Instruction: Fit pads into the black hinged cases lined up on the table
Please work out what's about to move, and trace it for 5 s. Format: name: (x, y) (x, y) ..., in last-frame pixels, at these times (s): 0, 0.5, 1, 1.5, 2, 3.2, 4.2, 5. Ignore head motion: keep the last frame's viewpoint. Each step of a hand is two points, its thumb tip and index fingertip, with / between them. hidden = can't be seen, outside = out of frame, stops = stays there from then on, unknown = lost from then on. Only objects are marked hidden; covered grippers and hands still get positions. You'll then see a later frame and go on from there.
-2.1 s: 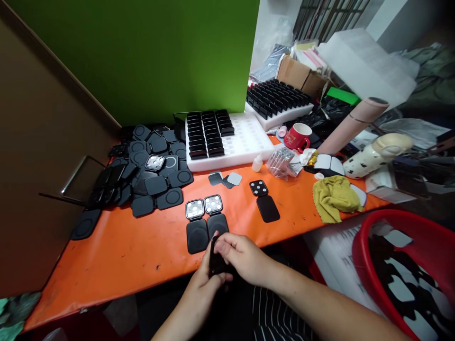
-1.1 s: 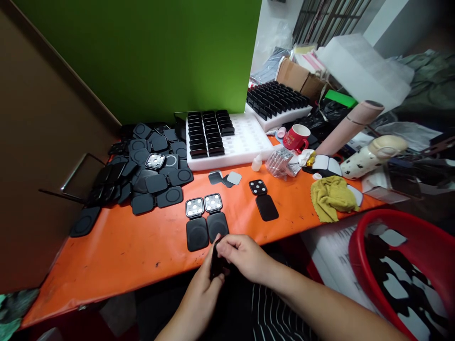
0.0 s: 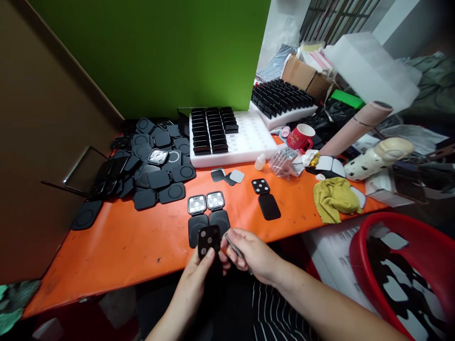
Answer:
slim metal hand tool: (234, 247) (248, 269) (245, 266) (242, 271) (273, 294) (274, 253) (271, 200) (285, 198)
black hinged case: (210, 254) (219, 260) (220, 262) (216, 256) (246, 252) (255, 235) (240, 213) (240, 211)
black hinged case: (266, 199) (266, 199) (266, 199) (266, 199) (266, 199) (266, 199) (262, 199) (255, 212)
left hand: (216, 250)/(225, 245) (219, 264)/(224, 246) (222, 266)/(225, 249) (218, 259)/(220, 249) (243, 269)/(255, 254) (251, 238)/(258, 230) (250, 240)/(250, 212) (183, 185)/(176, 172)
right hand: (229, 231)/(223, 247) (228, 243)/(229, 254) (228, 238)/(229, 254) (229, 255)/(226, 262) (251, 235)/(253, 251) (262, 221)/(259, 230) (261, 205)/(266, 193) (286, 200)/(279, 198)

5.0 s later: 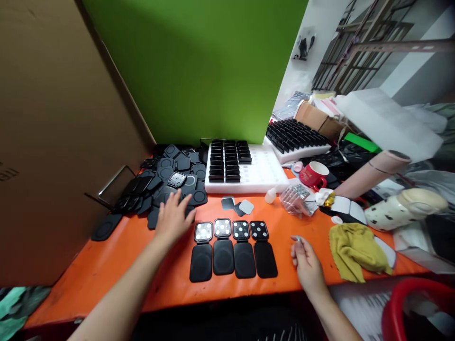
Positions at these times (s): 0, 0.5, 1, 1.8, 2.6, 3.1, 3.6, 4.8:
slim metal hand tool: (298, 241) (289, 249) (268, 253) (251, 284) (240, 266) (235, 280) (239, 287) (230, 283)
black hinged case: (185, 198) (181, 197) (179, 198) (219, 269) (228, 278) (226, 279) (230, 276) (213, 289)
left hand: (196, 210)/(192, 196) (185, 206)/(181, 192) (181, 205)/(178, 191) (212, 264)/(220, 253) (232, 293)/(230, 259) (230, 291)/(228, 258) (235, 303)/(229, 263) (219, 295)/(223, 280)
right hand: (298, 243)/(290, 238) (283, 247)/(278, 239) (268, 253)/(261, 240) (237, 284)/(245, 296) (243, 269)/(242, 274) (230, 282)/(232, 286) (231, 287)/(231, 289) (230, 282)/(228, 300)

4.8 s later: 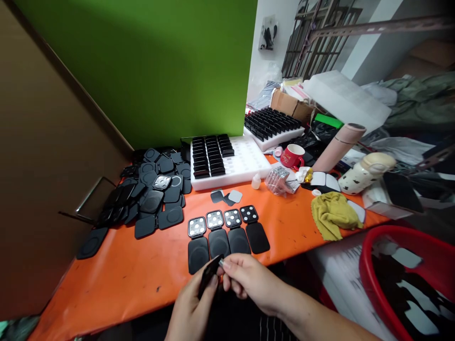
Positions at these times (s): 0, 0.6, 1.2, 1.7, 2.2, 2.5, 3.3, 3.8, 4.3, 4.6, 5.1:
slim metal hand tool: (223, 264) (240, 297) (247, 304) (260, 273) (287, 222) (282, 221) (301, 219) (291, 230) (233, 265) (234, 267) (226, 255)
black hinged case: (209, 275) (218, 303) (223, 295) (236, 272) (273, 224) stops
black hinged case: (157, 223) (157, 223) (157, 223) (157, 223) (157, 223) (157, 223) (152, 228) (159, 244) (207, 254) (202, 264) (223, 261)
left hand: (215, 278)/(218, 265) (215, 310)/(227, 282) (222, 303)/(232, 280) (239, 276)/(244, 261) (270, 255)/(267, 227) (274, 257)/(268, 228) (162, 232)/(158, 216) (156, 251)/(159, 248) (182, 257)/(193, 236) (207, 259)/(212, 251) (228, 277)/(221, 243)
right hand: (223, 263)/(223, 279) (225, 275)/(228, 291) (235, 278)/(234, 291) (255, 264)/(257, 275) (279, 221)/(288, 230) (275, 222)/(284, 229) (296, 216)/(294, 220) (277, 229)/(277, 232) (222, 267)/(228, 280) (233, 263)/(231, 276) (229, 259)/(230, 263)

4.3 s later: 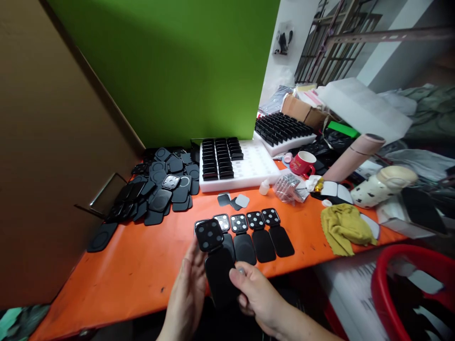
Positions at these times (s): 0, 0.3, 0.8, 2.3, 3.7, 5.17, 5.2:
slim metal hand tool: (241, 273) (242, 275) (234, 261) (243, 280) (246, 305) (233, 286) (236, 283)
black hinged case: (216, 260) (210, 268) (231, 268) (231, 275) (222, 303) (186, 276) (179, 269)
left hand: (191, 259)/(202, 239) (215, 263)/(219, 256) (234, 285)/(229, 248) (241, 303)/(234, 260) (219, 317)/(230, 283) (184, 265)/(186, 254) (178, 254)/(178, 244)
right hand: (230, 274)/(235, 287) (242, 270)/(239, 284) (237, 266)/(238, 270) (233, 280)/(234, 286) (232, 283)/(233, 298) (226, 265)/(225, 288) (229, 262)/(228, 285)

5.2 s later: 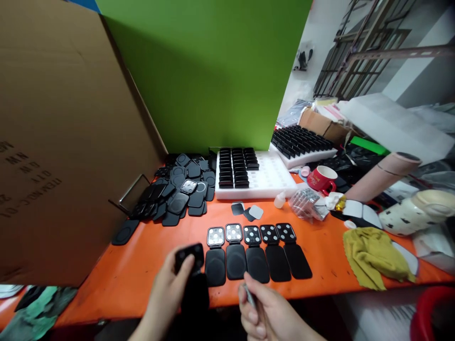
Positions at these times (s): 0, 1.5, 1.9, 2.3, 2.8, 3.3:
slim metal hand tool: (250, 298) hidden hidden hidden (239, 274) (248, 264)
black hinged case: (192, 275) (194, 257) stops
black hinged case: hidden hidden hidden (152, 206) (222, 250) (238, 257)
black hinged case: hidden hidden hidden (141, 202) (201, 247) (162, 240)
left hand: (193, 259)/(193, 249) (151, 212)/(145, 203) (149, 212)/(148, 208) (144, 215)/(144, 206) (185, 263)/(201, 250) (156, 255)/(158, 236)

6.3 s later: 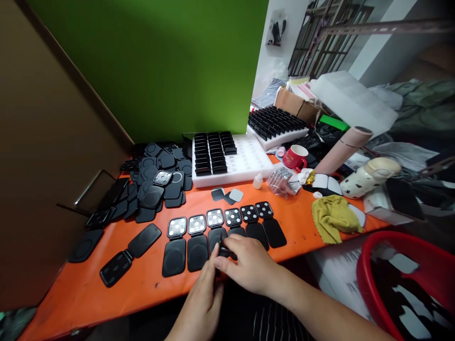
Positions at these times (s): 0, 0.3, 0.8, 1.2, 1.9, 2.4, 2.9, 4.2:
slim metal hand tool: (226, 250) (227, 257) (228, 260) (232, 260) (240, 261) (234, 269) (242, 285) (240, 283)
black hinged case: (217, 260) (218, 259) (221, 261) (225, 271) (226, 289) (222, 279) (227, 291) (220, 274)
left hand: (223, 278)/(217, 246) (225, 275)/(220, 248) (227, 277)/(221, 247) (234, 287)/(222, 254) (230, 292)/(228, 263) (219, 290)/(227, 265) (224, 302)/(232, 277) (220, 282)/(225, 269)
right hand: (218, 263)/(226, 259) (219, 259)/(222, 265) (222, 265)/(228, 267) (227, 253)/(223, 260) (229, 261)/(235, 272) (233, 261)/(235, 279) (234, 270)/(235, 281) (236, 271)/(231, 278)

